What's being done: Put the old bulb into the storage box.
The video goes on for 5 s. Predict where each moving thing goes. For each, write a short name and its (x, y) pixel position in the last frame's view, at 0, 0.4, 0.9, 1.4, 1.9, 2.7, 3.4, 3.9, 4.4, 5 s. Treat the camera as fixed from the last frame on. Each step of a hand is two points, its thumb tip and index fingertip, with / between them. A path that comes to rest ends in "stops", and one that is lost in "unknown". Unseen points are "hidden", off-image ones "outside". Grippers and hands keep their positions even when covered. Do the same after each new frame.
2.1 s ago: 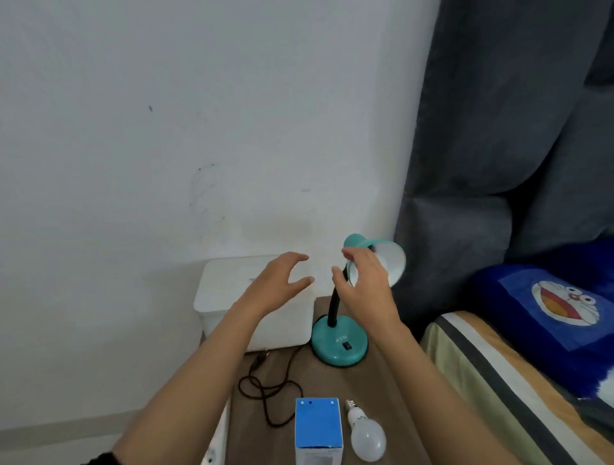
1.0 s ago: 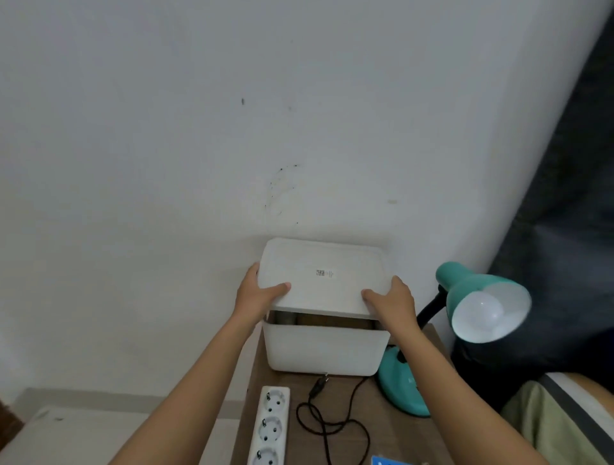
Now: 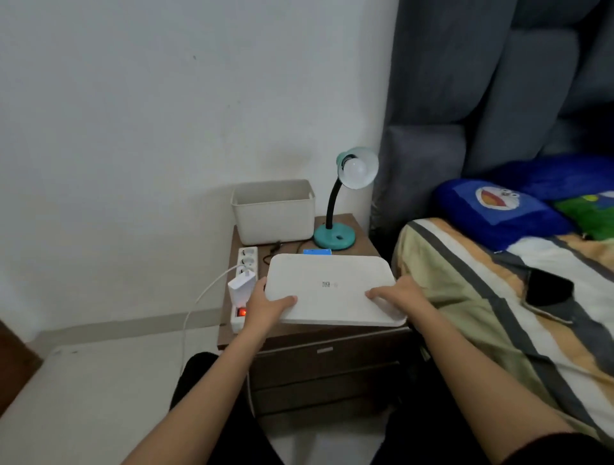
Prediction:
white storage box lid: (331, 289) (333, 313) (332, 308) (329, 304) (327, 295) (327, 295) (327, 295) (327, 295) (327, 295) (329, 307)
white light bulb: (351, 266) (351, 266) (351, 266) (351, 266) (358, 251) (319, 204) (283, 196) (281, 198) (282, 187) hidden
left hand: (297, 297)/(274, 279) (298, 327)/(280, 312) (304, 323)/(288, 311) (300, 311)/(280, 297) (295, 263)/(290, 265) (273, 218)/(265, 221) (264, 204)/(261, 206) (262, 199)/(259, 199) (274, 195)/(268, 198) (295, 314)/(277, 307)
right hand: (364, 292)/(397, 284) (361, 316)/(390, 302) (362, 312)/(381, 310) (363, 304)/(375, 304) (360, 260)/(364, 250) (318, 214)/(324, 199) (283, 204)/(287, 197) (282, 196)/(289, 192) (313, 189)/(321, 190) (365, 304)/(380, 295)

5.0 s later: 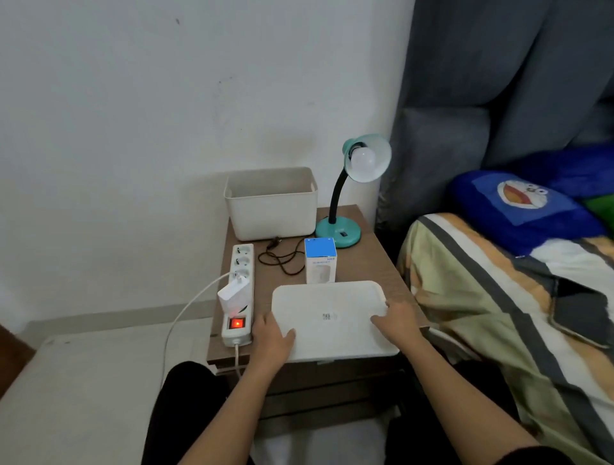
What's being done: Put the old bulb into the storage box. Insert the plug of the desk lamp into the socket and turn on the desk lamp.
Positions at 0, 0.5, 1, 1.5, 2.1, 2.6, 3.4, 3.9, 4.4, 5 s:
white storage box lid: (332, 319) (332, 323) (328, 291) (286, 210) (272, 186) stops
left hand: (293, 326)/(274, 315) (304, 334)/(277, 316) (295, 304)/(267, 282) (254, 222)/(234, 208) (250, 198)/(235, 188) (249, 184)/(226, 177) (241, 182)/(224, 176) (240, 184)/(223, 179) (231, 187)/(222, 182) (251, 258)/(239, 245)
right hand: (372, 317)/(388, 305) (371, 331)/(389, 322) (371, 291)/(394, 277) (326, 215)/(336, 209) (303, 189)/(312, 189) (300, 178)/(318, 173) (298, 175)/(314, 173) (299, 177)/(315, 172) (297, 178)/(307, 171) (265, 248)/(271, 248)

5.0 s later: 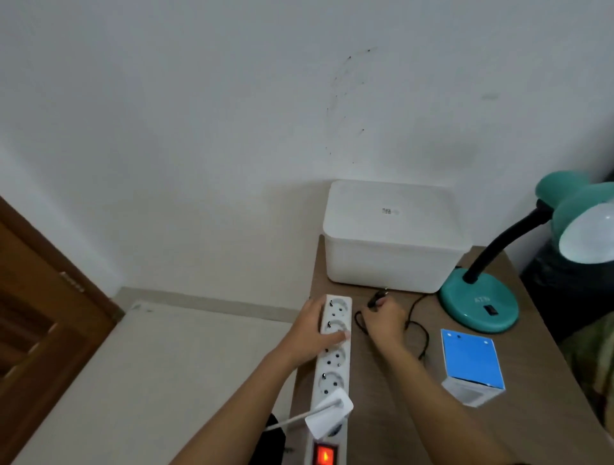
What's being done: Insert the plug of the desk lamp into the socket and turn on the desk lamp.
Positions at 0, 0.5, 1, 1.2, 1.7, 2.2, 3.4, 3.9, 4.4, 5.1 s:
black lamp plug with cord: (376, 300) (361, 286) (345, 306) stops
left hand: (351, 333)/(333, 299) (353, 339)/(335, 300) (351, 338)/(337, 303) (352, 340)/(338, 304) (351, 340)/(328, 299) (347, 341)/(337, 318) (503, 320)/(460, 296) (497, 317)/(454, 297) (496, 318)/(454, 297) (507, 337)/(462, 311)
right hand: (367, 309)/(374, 307) (367, 295)/(365, 290) (347, 296)/(348, 299) (342, 295)/(344, 297) (337, 299)/(339, 296) (337, 302)/(338, 303) (508, 309)/(515, 291) (490, 310)/(498, 288) (490, 308)/(496, 290) (519, 329)/(522, 309)

